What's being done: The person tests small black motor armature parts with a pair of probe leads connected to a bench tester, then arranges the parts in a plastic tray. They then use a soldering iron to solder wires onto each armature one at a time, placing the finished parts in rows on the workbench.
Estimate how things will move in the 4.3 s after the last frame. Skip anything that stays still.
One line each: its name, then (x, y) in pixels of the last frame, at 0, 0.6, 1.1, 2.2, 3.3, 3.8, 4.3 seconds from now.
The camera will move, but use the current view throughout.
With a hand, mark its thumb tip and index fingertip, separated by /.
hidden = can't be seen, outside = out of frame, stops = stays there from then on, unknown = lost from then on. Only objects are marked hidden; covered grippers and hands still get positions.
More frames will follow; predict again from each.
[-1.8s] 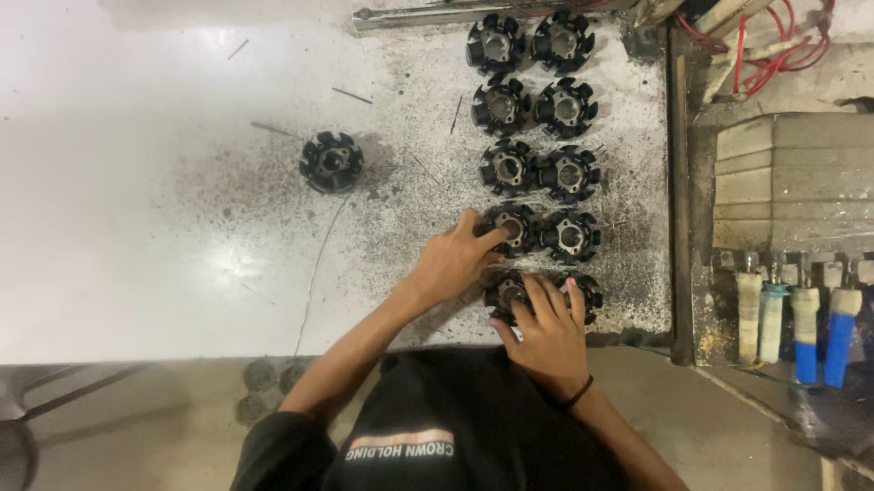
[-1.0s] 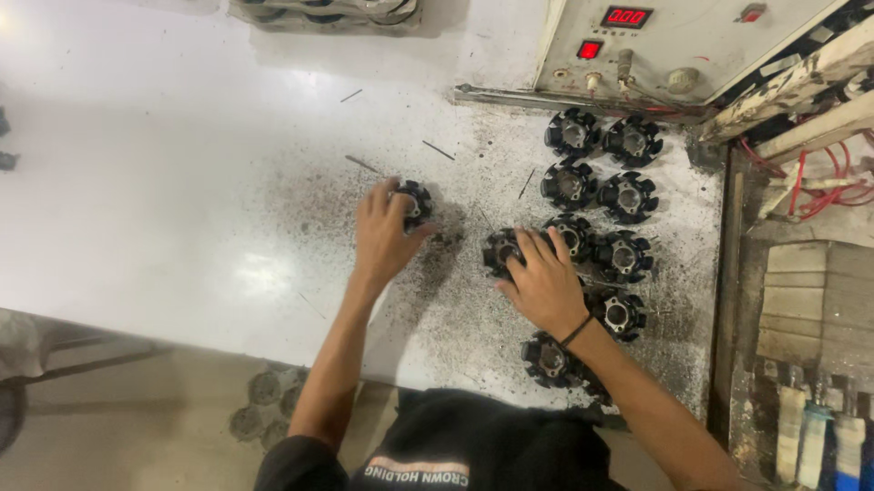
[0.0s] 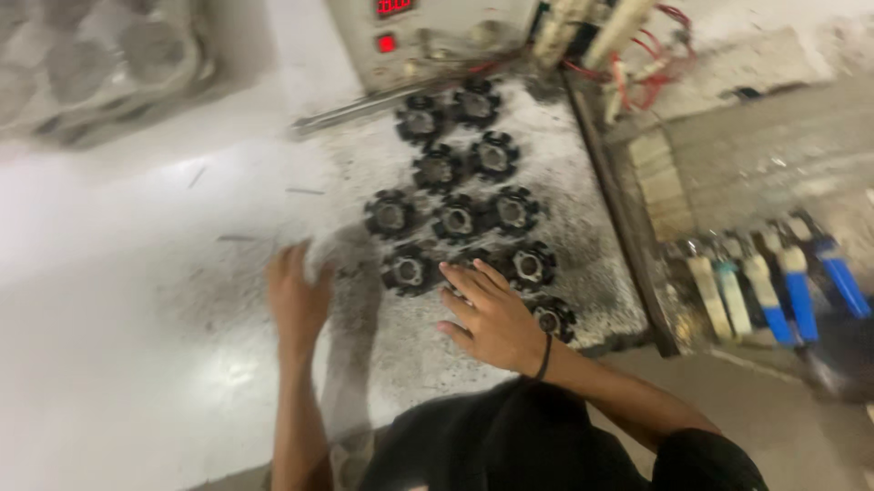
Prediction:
white soldering iron with teal collar: (728, 282) (727, 285) (737, 374) (637, 393) (618, 393) (634, 345) (608, 324)
thin solder wire: (321, 364) (345, 377) (543, 347) (535, 346) hidden hidden hidden
left hand: (328, 264)/(306, 242) (320, 285)/(323, 285) (535, 345)/(541, 342) (513, 349)/(524, 337) (530, 365)/(535, 353) (513, 302)/(514, 292) (505, 305)/(516, 287)
right hand: (441, 329)/(444, 296) (710, 313)/(727, 306) (738, 393)/(749, 388) (645, 403)/(637, 379) (612, 399)/(615, 373) (649, 354)/(639, 333) (614, 331)/(610, 310)

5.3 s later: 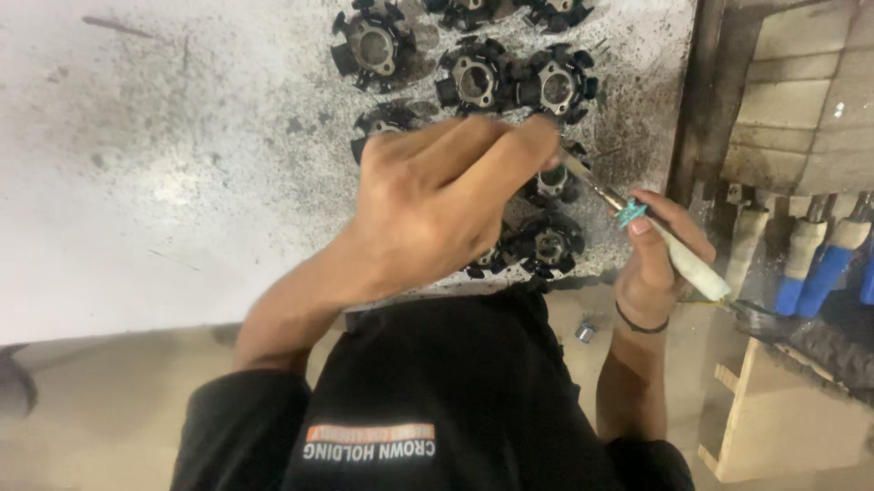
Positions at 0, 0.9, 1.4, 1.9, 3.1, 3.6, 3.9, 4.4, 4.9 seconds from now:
white soldering iron with teal collar: (635, 215) (632, 177) (631, 140) (658, 130) (664, 72) (652, 39) (653, 19) outside outside
thin solder wire: hidden (538, 131) (466, 171) (383, 218) (385, 219) (394, 234) (396, 235) (410, 193) (424, 150)
left hand: (481, 156)/(513, 152) (516, 115)/(531, 103) (521, 111)/(528, 89) outside outside (517, 13)/outside (522, 5)/outside outside outside
right hand: (644, 223)/(644, 197) (628, 178)/(636, 152) (628, 146)/(641, 123) (658, 139)/(668, 112) (670, 75)/(677, 51) (649, 41)/(655, 16) (659, 19)/outside outside outside

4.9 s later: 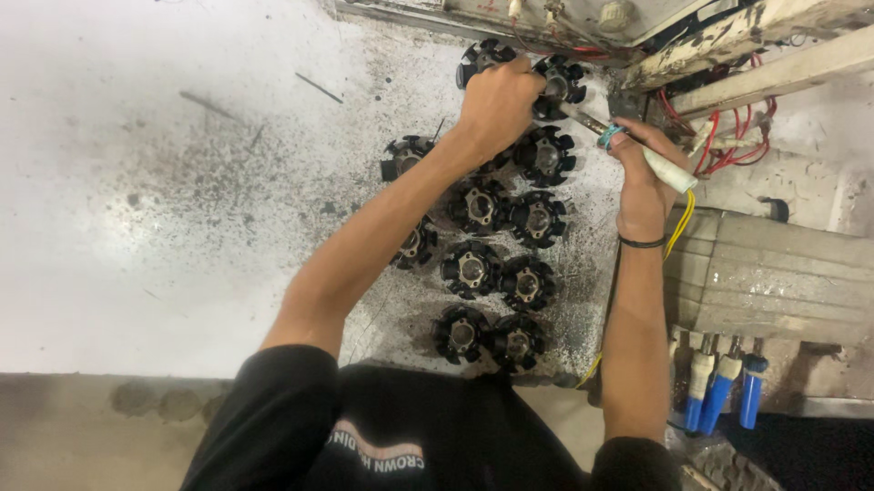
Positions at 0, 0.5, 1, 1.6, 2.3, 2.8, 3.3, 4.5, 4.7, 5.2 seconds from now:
white soldering iron with teal collar: (617, 139) (633, 112) (564, 119) (555, 88) (559, 167) (556, 117) (575, 104) (540, 161) (572, 204) (541, 271)
thin solder wire: (420, 251) (438, 219) hidden hidden hidden hidden hidden hidden hidden (469, 234)
left hand: (522, 99)/(534, 93) (524, 87)/(527, 77) (449, 83)/(464, 72) (476, 74)/(478, 72) (453, 121)/(459, 117) (458, 86)/(463, 81) (458, 80)/(462, 75) (470, 144)/(471, 135) (439, 159)/(449, 148) (444, 220)/(459, 209)
right hand: (617, 140)/(615, 124) (642, 105)/(637, 95) (568, 117)/(565, 104) (549, 74)/(547, 72) (559, 168)/(562, 149) (550, 120)/(554, 104) (569, 110)/(575, 94) (540, 160)/(545, 149) (569, 202)/(568, 187) (544, 272)/(548, 253)

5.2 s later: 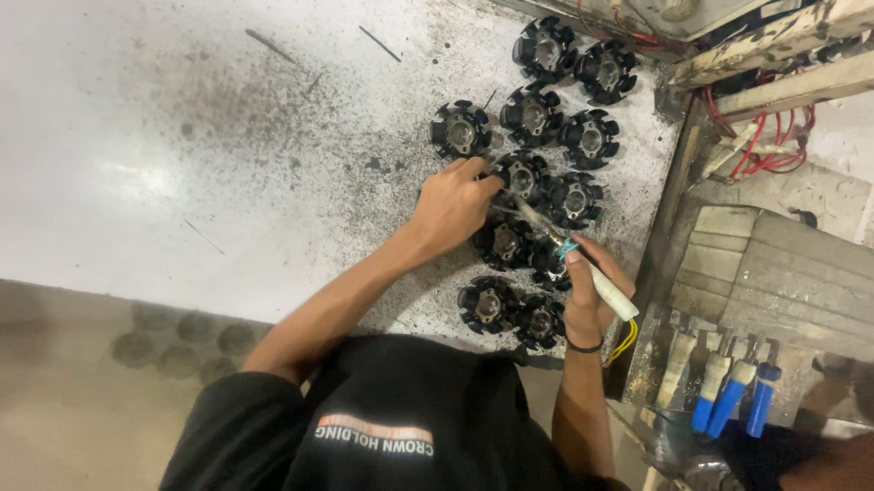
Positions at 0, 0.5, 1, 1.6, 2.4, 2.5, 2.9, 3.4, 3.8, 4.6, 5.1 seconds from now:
white soldering iron with teal collar: (571, 254) (567, 240) (571, 228) (583, 272) (543, 310) (538, 308) (555, 345) (525, 395) (525, 391) (571, 359) (502, 285)
thin solder wire: (503, 210) hidden hidden hidden (490, 272) (489, 272) (422, 297) (325, 333) (316, 336) (385, 261) (426, 216)
left hand: (480, 194)/(496, 184) (487, 198)/(503, 188) (487, 197)/(503, 185) (474, 200)/(482, 192) (471, 264)/(485, 248) (474, 264)/(488, 247) (454, 282)/(470, 264) (453, 323)/(464, 311) (453, 327)/(465, 316) (416, 251)/(426, 240) (403, 227)/(413, 219)
right hand: (574, 254)/(579, 237) (567, 241)/(575, 223) (567, 224)/(575, 210) (585, 274)/(589, 256) (540, 310)/(551, 292) (534, 308)/(546, 292) (557, 350)/(563, 328) (527, 400)/(533, 380) (525, 390)/(533, 375) (576, 369)/(577, 345) (506, 295)/(510, 271)

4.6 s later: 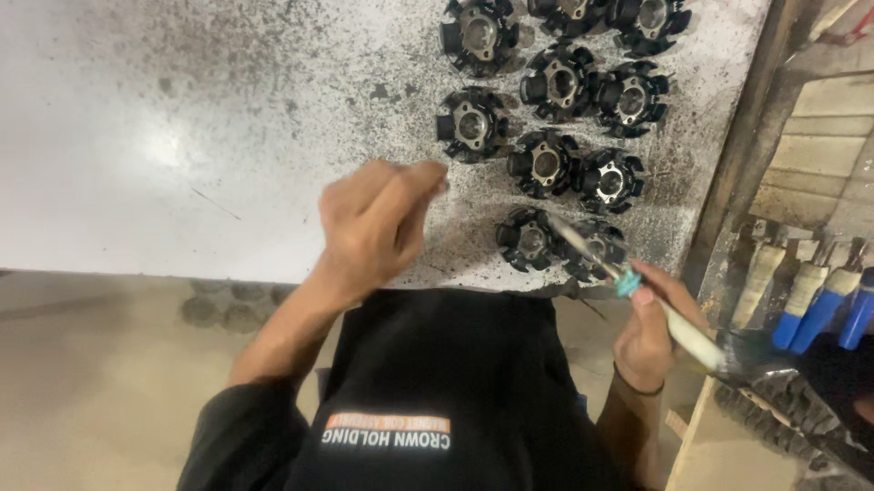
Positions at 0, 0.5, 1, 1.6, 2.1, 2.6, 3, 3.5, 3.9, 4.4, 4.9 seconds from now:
white soldering iron with teal collar: (631, 284) (539, 208) (532, 201) (507, 200) (581, 124) (563, 90) (548, 63) (685, 247) (741, 370) (788, 290) (793, 297)
cream-handled soldering iron: (762, 270) (762, 270) (762, 270) (762, 270) (762, 270) (762, 270) (762, 270) (762, 270) (762, 270) (762, 270) (754, 294)
thin solder wire: (408, 199) (448, 140) (289, 294) (293, 291) hidden hidden hidden hidden hidden hidden hidden
left hand: (440, 184)/(450, 169) (423, 157)/(433, 146) (438, 166)/(444, 147) (454, 154)/(454, 139) (425, 52)/(441, 10) (454, 70)/(466, 52) (474, 58)/(477, 44) (406, 33)/(405, 27) (367, 39)/(376, 32) (413, 168)/(423, 163) (526, 272)/(533, 274)
right hand: (637, 295)/(636, 268) (551, 221)/(554, 192) (543, 212)/(552, 183) (518, 210)/(525, 178) (601, 139)/(607, 106) (582, 99)/(584, 67) (566, 64)/(564, 34) (694, 259)/(711, 230) (755, 393)/(747, 363) (818, 342)/(779, 290) (714, 298)/(738, 306)

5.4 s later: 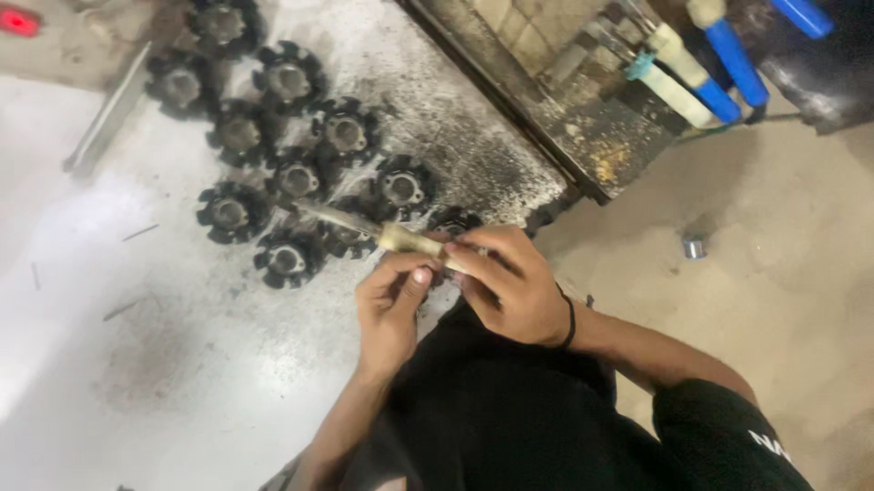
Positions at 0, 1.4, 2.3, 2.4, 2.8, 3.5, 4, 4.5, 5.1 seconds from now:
cream-handled soldering iron: (410, 243) (359, 249) (356, 251) (355, 247) (355, 245) (319, 185) (293, 185) (300, 182) (301, 179)
thin solder wire: hidden hidden hidden hidden hidden hidden (229, 216) (322, 374) (322, 374)
left hand: (427, 273)/(435, 264) (292, 281)/(285, 270) (290, 280)/(289, 268) (290, 281)/(289, 268) (289, 279)/(282, 266) (204, 315)/(203, 310) (243, 231)/(237, 217) (248, 220)/(245, 213) (243, 222)/(241, 216)
right hand: (470, 281)/(464, 258) (383, 239)/(372, 231) (376, 242)/(371, 233) (375, 242)/(370, 232) (375, 242)/(368, 231) (344, 173)/(337, 164) (308, 173)/(303, 162) (313, 166)/(309, 157) (315, 163)/(309, 154)

